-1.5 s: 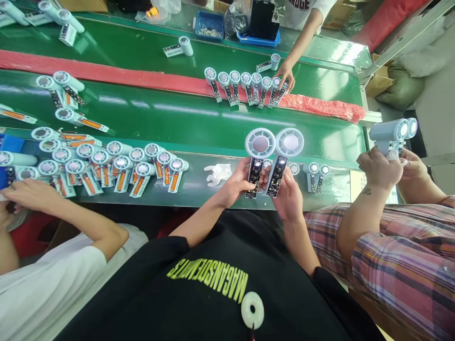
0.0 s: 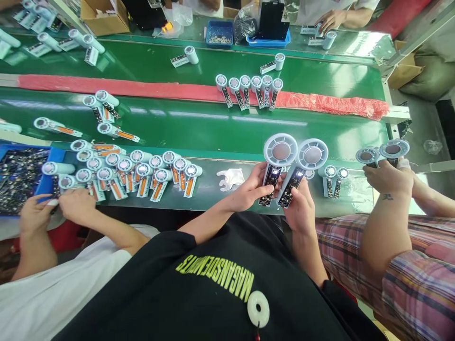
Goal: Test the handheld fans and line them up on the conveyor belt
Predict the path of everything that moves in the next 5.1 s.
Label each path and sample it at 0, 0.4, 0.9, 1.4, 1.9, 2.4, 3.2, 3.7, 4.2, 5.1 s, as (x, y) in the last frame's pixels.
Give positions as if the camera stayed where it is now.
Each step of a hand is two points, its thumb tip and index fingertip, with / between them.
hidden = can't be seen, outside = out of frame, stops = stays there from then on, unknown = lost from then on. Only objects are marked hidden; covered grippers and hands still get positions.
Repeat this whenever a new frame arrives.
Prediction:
light blue handheld fan with exposed circuit board: (277, 162) (266, 160) (265, 158) (263, 156) (261, 154) (263, 153) (276, 157) (276, 160) (264, 159) (256, 154)
light blue handheld fan with exposed circuit board: (305, 167) (292, 163) (291, 161) (289, 160) (287, 157) (291, 156) (301, 163) (301, 165) (289, 163) (282, 158)
left hand: (274, 188)/(274, 167) (265, 182)/(264, 165) (264, 181)/(263, 162) (263, 179)/(263, 160) (262, 179)/(261, 159) (264, 178)/(263, 161) (276, 184)/(275, 162) (274, 182)/(275, 164) (265, 185)/(264, 163) (254, 177)/(256, 158)
right hand: (290, 186)/(289, 176) (280, 182)/(279, 172) (278, 178)/(278, 168) (277, 177)/(276, 169) (276, 174)/(275, 164) (279, 174)/(279, 164) (292, 180)/(289, 169) (289, 182)/(287, 170) (280, 179)/(276, 170) (277, 173)/(269, 164)

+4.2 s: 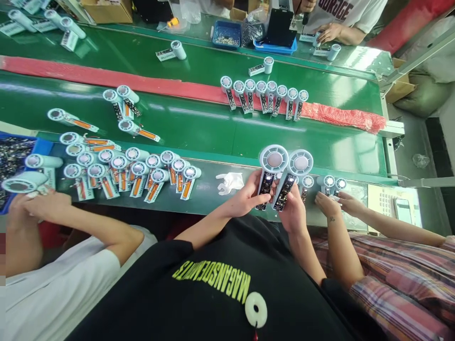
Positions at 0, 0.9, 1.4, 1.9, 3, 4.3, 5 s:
light blue handheld fan with exposed circuit board: (271, 170) (263, 164) (258, 170) (254, 180) stops
light blue handheld fan with exposed circuit board: (294, 174) (288, 169) (276, 172) (266, 178) stops
left hand: (272, 197)/(270, 173) (261, 189)/(262, 168) (259, 187)/(257, 175) (255, 180)/(254, 181) (275, 192)/(276, 181) (272, 188)/(276, 182) (273, 191)/(275, 188)
right hand: (287, 191)/(282, 181) (283, 185)/(276, 175) (274, 185)/(270, 177) (265, 184)/(261, 180) (273, 194)/(272, 195) (277, 193)/(275, 190) (276, 188)/(274, 191)

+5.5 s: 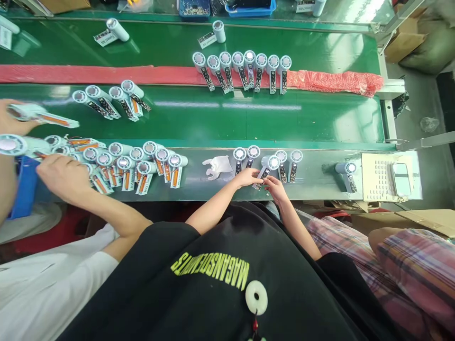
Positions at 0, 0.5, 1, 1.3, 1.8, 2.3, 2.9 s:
light blue handheld fan with exposed circuit board: (269, 170) (263, 169) (267, 166) (267, 165) (259, 175) (262, 173) (250, 159)
light blue handheld fan with exposed circuit board: (282, 164) (282, 164) (282, 164) (281, 163) (272, 176) (273, 174) (275, 161)
left hand: (264, 183)/(265, 177) (263, 182)/(262, 176) (269, 179)/(268, 173) (272, 177)/(271, 172) (261, 186)/(262, 182) (264, 184)/(265, 180) (251, 182)/(254, 169)
right hand: (263, 179)/(261, 180) (290, 172)/(288, 167) (281, 168)/(282, 168) (277, 169)/(280, 169) (276, 182)/(272, 184) (268, 180)/(266, 182) (275, 177)/(269, 172)

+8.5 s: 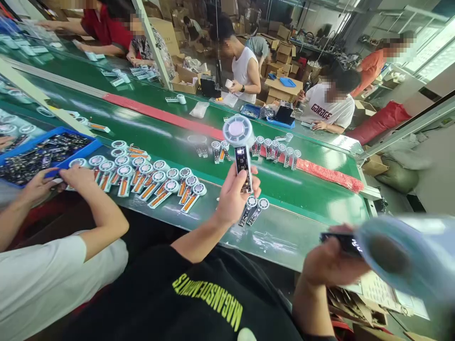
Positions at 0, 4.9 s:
light blue handheld fan with exposed circuit board: (240, 147) (231, 146)
light blue handheld fan with exposed circuit board: (398, 254) (383, 214)
left hand: (246, 169)/(252, 167) (238, 161)/(236, 157)
right hand: (311, 221)/(324, 207) (336, 227)/(328, 212)

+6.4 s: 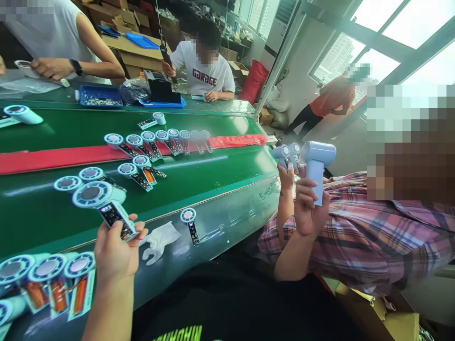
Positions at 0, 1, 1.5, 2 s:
light blue handheld fan with exposed circuit board: (104, 206) (123, 207) (122, 211) (133, 208)
light blue handheld fan with exposed circuit board: (316, 164) (335, 153) hidden hidden
left hand: (125, 219)/(126, 214) (139, 221)/(137, 219) (140, 224)/(134, 223) (150, 219)/(142, 218)
right hand: (323, 191)/(311, 173) (325, 180)/(313, 156) unknown

